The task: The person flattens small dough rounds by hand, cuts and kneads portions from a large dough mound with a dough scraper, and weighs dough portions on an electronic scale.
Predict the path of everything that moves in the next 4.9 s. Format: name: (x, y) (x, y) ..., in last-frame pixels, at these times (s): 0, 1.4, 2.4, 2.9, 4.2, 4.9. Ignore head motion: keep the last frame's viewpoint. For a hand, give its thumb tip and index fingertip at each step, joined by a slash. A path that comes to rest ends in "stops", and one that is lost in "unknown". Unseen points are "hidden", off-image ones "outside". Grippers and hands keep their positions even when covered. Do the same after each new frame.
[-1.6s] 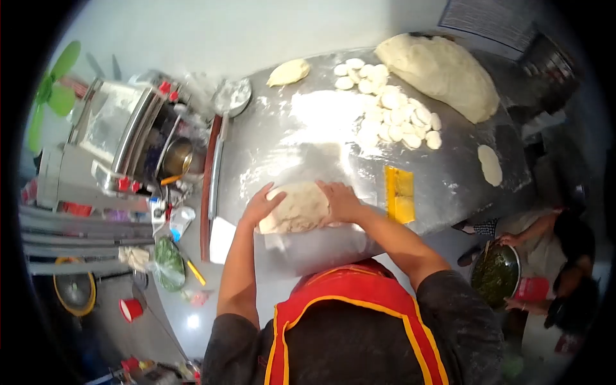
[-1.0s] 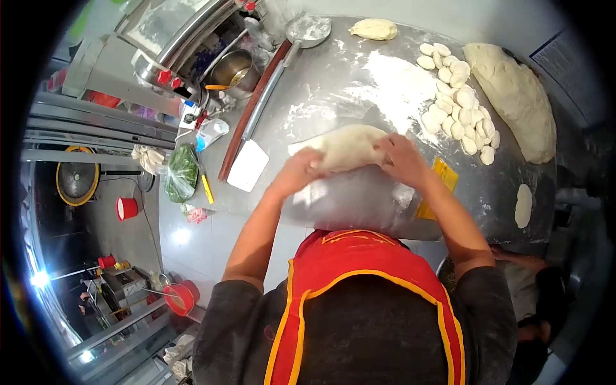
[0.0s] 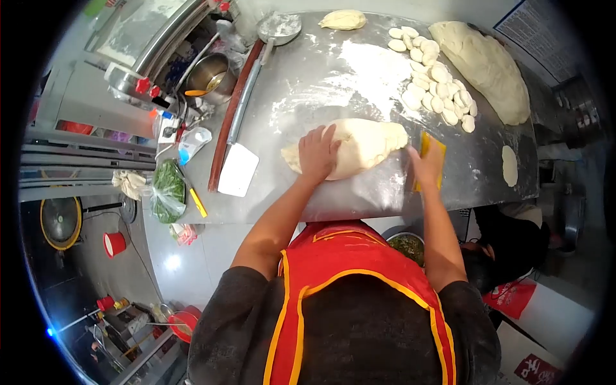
yellow dough scraper: (429, 161) (346, 154) (336, 137) (385, 144) (402, 138) (359, 255)
pale dough portion: (346, 148) (315, 151) (294, 164) (271, 158) (293, 159) (255, 214)
pale dough portion: hidden hidden hidden (354, 142) (344, 154) (344, 154)
left hand: (338, 144)/(332, 126) (321, 165)/(311, 129) (293, 162)/(279, 147) (348, 152)/(334, 113) (301, 175)/(295, 140) (280, 215)/(277, 215)
right hand: (409, 149)/(428, 136) (342, 159)/(349, 116) (340, 141)/(343, 102) (386, 154)/(401, 113) (405, 150)/(437, 121) (360, 287)/(389, 269)

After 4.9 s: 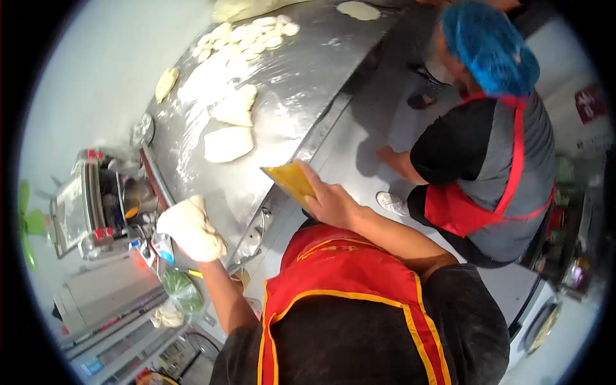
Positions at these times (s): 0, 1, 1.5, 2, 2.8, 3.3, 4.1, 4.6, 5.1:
yellow dough scraper: (291, 181) (446, 334) (482, 311) (488, 293) (519, 259) (540, 248) (593, 235) (603, 210) (600, 217)
pale dough portion: (193, 228) (463, 296) (514, 261) (562, 201) (596, 223) (589, 229) (596, 224) (600, 220) (603, 215)
left hand: (200, 211)/(196, 212) (475, 293)/(474, 296) (525, 246)/(525, 255) (569, 191)/(567, 201) (597, 224)/(598, 228) (594, 211)/(595, 211) (595, 220)/(598, 221) (593, 213)/(595, 212) (596, 197)/(596, 196)
right hand: (310, 198)/(306, 160) (441, 339)/(461, 339) (479, 315)/(494, 313) (488, 295)/(494, 298) (519, 256)/(519, 267) (541, 247)/(540, 256) (593, 235)/(594, 240) (600, 219)/(605, 212) (598, 223)/(602, 219)

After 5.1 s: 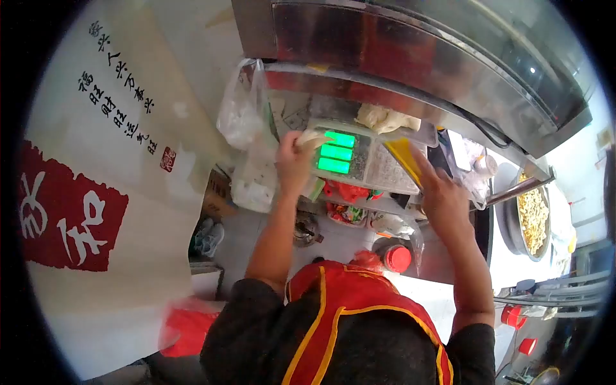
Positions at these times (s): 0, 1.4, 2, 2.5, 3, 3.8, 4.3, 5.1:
yellow dough scraper: (404, 159) (451, 230) (466, 339) outside outside hidden hidden outside
pale dough portion: (387, 118) (410, 126) (421, 208) outside outside outside outside outside
left hand: (315, 144)/(310, 139) (411, 131)/(412, 106) (410, 178)/(411, 174) outside outside unknown
right hand: (430, 184)/(415, 145) (460, 248)/(479, 223) (466, 350)/(487, 338) outside outside unknown

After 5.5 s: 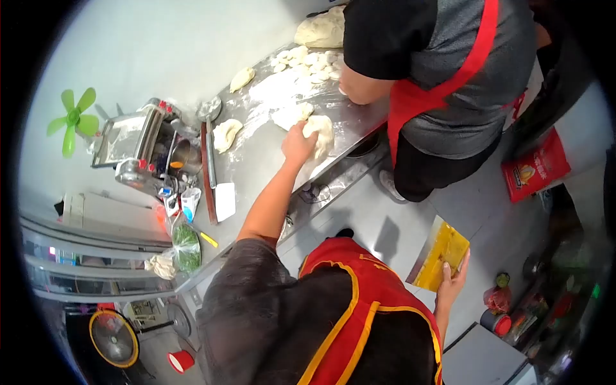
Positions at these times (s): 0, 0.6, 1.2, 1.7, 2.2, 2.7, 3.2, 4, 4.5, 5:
yellow dough scraper: (440, 254) (426, 244) (457, 269) (515, 317) (547, 328) (564, 331) (575, 318) (578, 316) stops
pale dough portion: (319, 136) (329, 113) (309, 144) (458, 228) (580, 271) hidden hidden hidden hidden hidden
left hand: (317, 135)/(304, 124) (338, 117)/(319, 100) (310, 133)/(311, 134) (463, 222)/(460, 225) (582, 271)/(581, 269) unknown
right hand: (447, 265)/(467, 249) (432, 257)/(455, 244) (461, 281)/(483, 273) (512, 328)/(526, 325) (544, 334)/(549, 340) (561, 336)/(563, 343) (574, 321)/(574, 330) (577, 318)/(576, 328) unknown

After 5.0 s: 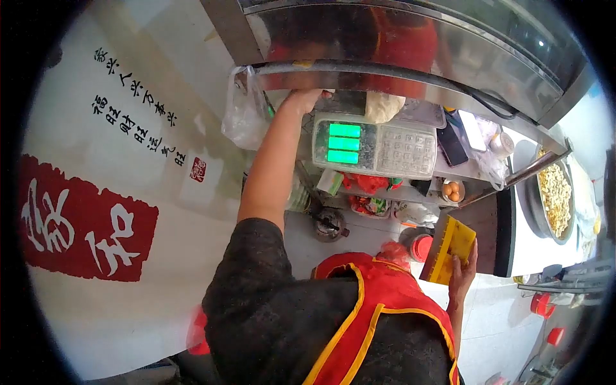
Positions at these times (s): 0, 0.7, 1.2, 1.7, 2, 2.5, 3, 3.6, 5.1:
yellow dough scraper: (449, 250) (439, 173) (396, 117) (380, 117) (428, 170) (480, 256) (486, 355) outside hidden
pale dough portion: (384, 107) (386, 108) (387, 106) (384, 106) (384, 106) hidden hidden (505, 373) hidden
left hand: (331, 81)/(333, 81) (382, 106)/(375, 98) (378, 107)/(370, 102) (329, 116)/(329, 111) (330, 91)/(326, 85) (415, 117)/(402, 97) (497, 269)/(499, 241) (510, 373)/(510, 364) unknown
right hand: (457, 256)/(474, 238) (453, 197)/(467, 171) (419, 148)/(410, 112) (415, 157)/(399, 125) (446, 194)/(450, 168) (475, 272)/(494, 259) (472, 362)/(492, 360) outside unknown

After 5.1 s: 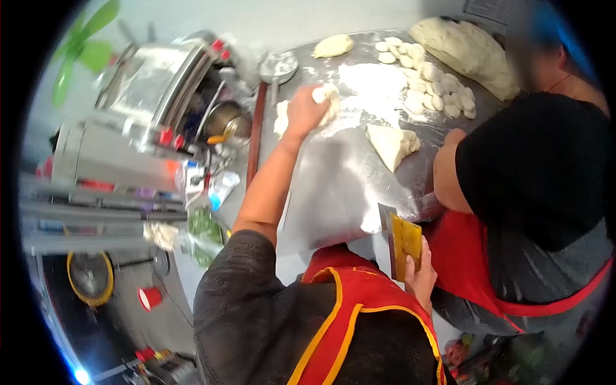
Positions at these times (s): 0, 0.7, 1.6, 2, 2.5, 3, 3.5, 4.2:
yellow dough scraper: (403, 246) (405, 261) outside outside outside outside (476, 379) (472, 382)
pale dough portion: (325, 103) (327, 74) hidden hidden hidden hidden hidden hidden
pale dough portion: (392, 145) (400, 138) (449, 380) (498, 384) outside hidden hidden hidden
left hand: (329, 102)/(321, 90) (399, 150)/(400, 135) (455, 370)/(461, 363) (504, 377)/(500, 376) outside unknown
right hand: (412, 258)/(426, 238) (407, 277)/(428, 263) outside outside outside outside (480, 377)/(472, 382) (476, 380)/(468, 384)

